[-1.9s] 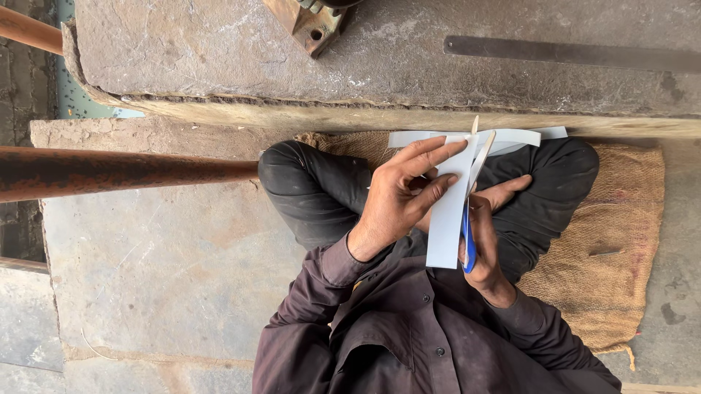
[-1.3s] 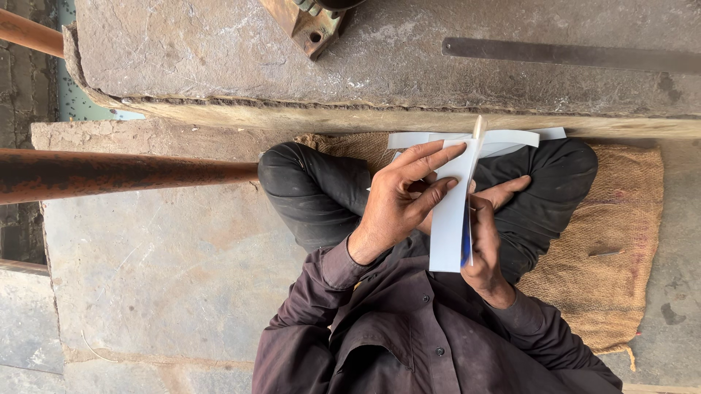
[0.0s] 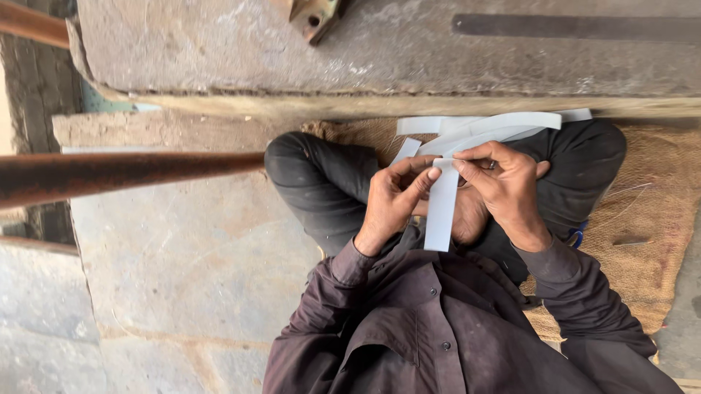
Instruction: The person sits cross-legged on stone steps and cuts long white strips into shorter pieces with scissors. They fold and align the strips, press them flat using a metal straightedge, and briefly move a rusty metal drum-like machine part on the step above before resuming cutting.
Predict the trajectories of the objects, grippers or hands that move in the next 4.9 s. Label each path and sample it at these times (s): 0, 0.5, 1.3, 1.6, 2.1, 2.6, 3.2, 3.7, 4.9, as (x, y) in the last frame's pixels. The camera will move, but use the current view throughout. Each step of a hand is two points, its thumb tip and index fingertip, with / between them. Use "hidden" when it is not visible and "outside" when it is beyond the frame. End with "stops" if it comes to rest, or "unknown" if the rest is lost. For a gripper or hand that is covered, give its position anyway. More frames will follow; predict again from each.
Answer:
short white strip: (441, 205) (448, 218) (445, 234) (446, 245) (452, 250) (449, 223) (449, 197) (457, 229) (458, 249)
left hand: (438, 175)/(438, 159) (444, 185)/(446, 168) (446, 196)/(445, 183) (444, 203)/(444, 192) (455, 207)/(456, 197) (450, 207)/(451, 199) (413, 183)/(419, 176) (446, 200)/(450, 187) (456, 207)/(455, 197)
right hand: (458, 164)/(458, 155) (460, 187)/(460, 171) (460, 197)/(465, 184) (462, 204)/(465, 193) (475, 207)/(478, 199) (474, 210)/(471, 196) (465, 221)/(462, 206) (472, 206)/(474, 185) (469, 205)/(471, 194)

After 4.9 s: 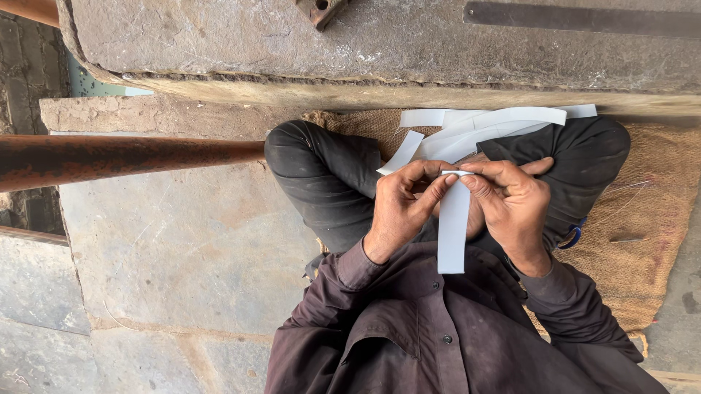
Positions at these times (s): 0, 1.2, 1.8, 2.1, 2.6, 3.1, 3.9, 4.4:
short white strip: (453, 222) (400, 206) (381, 62) (395, 56) (398, 67) (400, 58) (400, 59) (401, 50)
long steel ruler: (592, 19) (592, 19) (592, 32) (593, 38) (582, 48) (588, 33) (579, 52) (589, 48)
left hand: (452, 179)/(451, 170) (409, 167)/(412, 159) (440, 104)/(428, 62) (468, 105)/(444, 54) (474, 113)/(450, 63) (473, 103)/(450, 53) (449, 103)/(436, 56) (451, 94)/(435, 45)
right hand: (466, 177)/(468, 167) (472, 170)/(467, 160) (473, 41)/(490, 19) (465, 39)/(476, 21) (461, 49)/(468, 42) (453, 34)/(470, 24) (455, 64)/(468, 59) (452, 61)/(464, 52)

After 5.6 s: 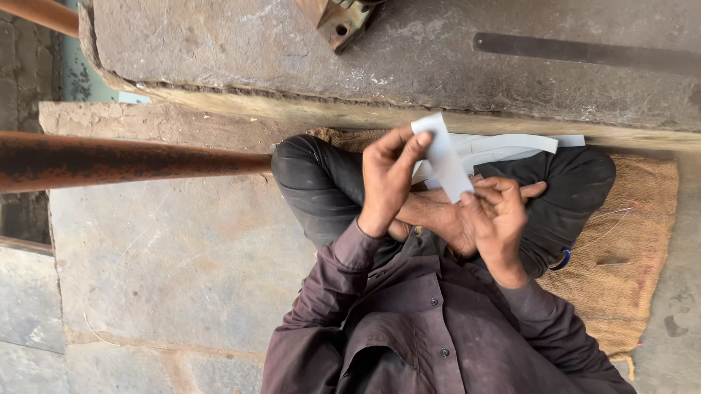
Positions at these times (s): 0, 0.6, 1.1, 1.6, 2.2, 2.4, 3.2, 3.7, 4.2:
short white strip: (444, 158) (451, 176) (371, 124) (388, 74) (400, 93) (402, 94) (404, 90) (404, 67) (406, 74)
long steel ruler: (596, 54) (596, 54) (596, 54) (589, 59) (573, 76) (571, 79) (575, 74) (589, 66) (579, 72)
left hand: (425, 137)/(431, 126) (440, 184)/(445, 165) (421, 118)/(417, 107) (437, 74)/(427, 54) (470, 133)/(449, 90) (471, 135)/(451, 93) (473, 132)/(454, 88) (467, 118)/(451, 70) (466, 130)/(446, 74)
right hand: (461, 192)/(477, 176) (455, 174)/(466, 166) (487, 110)/(495, 103) (481, 70)/(496, 58) (463, 79)/(463, 72) (459, 84)/(455, 74) (460, 73)/(458, 65) (456, 55)/(473, 48) (462, 69)/(474, 69)

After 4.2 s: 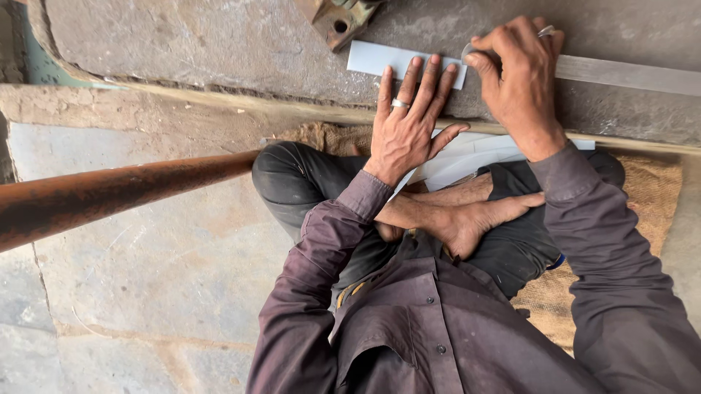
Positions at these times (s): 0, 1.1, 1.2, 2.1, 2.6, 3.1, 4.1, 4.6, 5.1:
short white strip: (406, 65) (406, 50) (403, 55) (375, 137) (368, 134) stops
short white strip: (403, 182) (403, 182) (403, 182) (395, 177) (417, 180) (450, 209) (452, 230) (458, 228) (452, 225)
long steel ruler: (596, 71) (623, 78) (636, 66) (605, 62) stops
left hand: (469, 128)/(450, 65) (466, 114)/(449, 53) (461, 110)/(449, 56) (370, 160)/(367, 144) (399, 171)/(398, 151) (438, 184)/(442, 168) (451, 197)/(447, 185) (452, 199)/(451, 183) (451, 199)/(452, 188)
right hand: (468, 60)/(481, 60) (465, 48)/(484, 44) (489, 27)/(504, 17) (408, 182)/(400, 168) (429, 183)/(433, 177) (456, 179)/(460, 171) (462, 196)/(468, 184) (471, 192)/(475, 184) (471, 199)/(474, 188)

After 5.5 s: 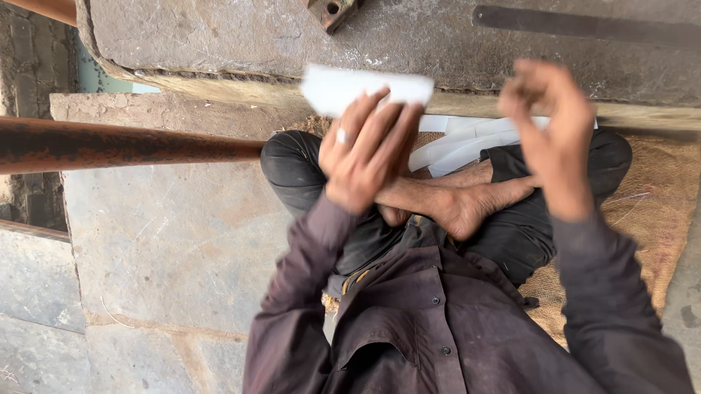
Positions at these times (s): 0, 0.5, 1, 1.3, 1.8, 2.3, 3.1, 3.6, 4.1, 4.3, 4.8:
short white strip: (367, 90) (395, 58) (401, 53) (402, 53) (404, 57) (404, 64) (407, 40) (406, 49) stops
long steel ruler: (596, 27) (603, 36) (604, 30) (610, 36) (595, 54) (584, 50) (615, 49) (596, 61) (596, 55) (595, 59) (613, 26)
left hand: (409, 124)/(408, 107) (455, 96)/(442, 66) (474, 102)/(452, 53) (476, 104)/(455, 53) (475, 109)/(456, 58) (479, 116)/(458, 65) (469, 98)/(450, 44) (461, 104)/(445, 51) (462, 103)/(446, 51) (464, 103)/(446, 51) (463, 97)/(445, 43)
right hand: (507, 101)/(518, 75) (481, 42)/(499, 27) (482, 37)/(496, 22) (488, 24)/(498, 11) (473, 41)/(468, 36) (461, 47)/(465, 40) (460, 29)/(470, 21) (459, 44)/(469, 47) (461, 54)/(471, 49) (461, 51)/(471, 51) (465, 6)/(471, 0)

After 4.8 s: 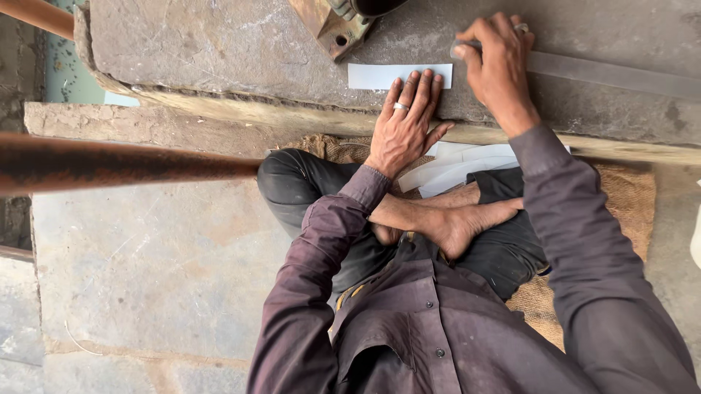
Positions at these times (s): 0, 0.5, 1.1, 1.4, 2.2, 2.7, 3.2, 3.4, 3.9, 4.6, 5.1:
short white strip: (400, 77) (410, 66) (468, 159) (453, 191) (458, 154) (469, 172) (442, 150) (439, 152) (449, 165) (458, 174) (471, 172)
left hand: (453, 124)/(437, 75) (449, 120)/(432, 77) (448, 165)/(443, 152) (449, 175)/(450, 159) (451, 164)/(450, 121) (463, 152)/(468, 135) (434, 124)/(436, 114) (431, 127)/(430, 115) (442, 146)/(443, 132) (654, 389)/(669, 332) (538, 330)/(582, 302)
right hand: (456, 44)/(462, 39) (449, 76)/(460, 68) (475, 161)/(494, 142) (469, 163)/(474, 153) (460, 149)/(461, 134) (490, 133)/(492, 115) (490, 364)/(491, 343) (473, 391)/(480, 365) (478, 153)/(489, 119) (473, 157)/(478, 147) (489, 164)/(492, 153)

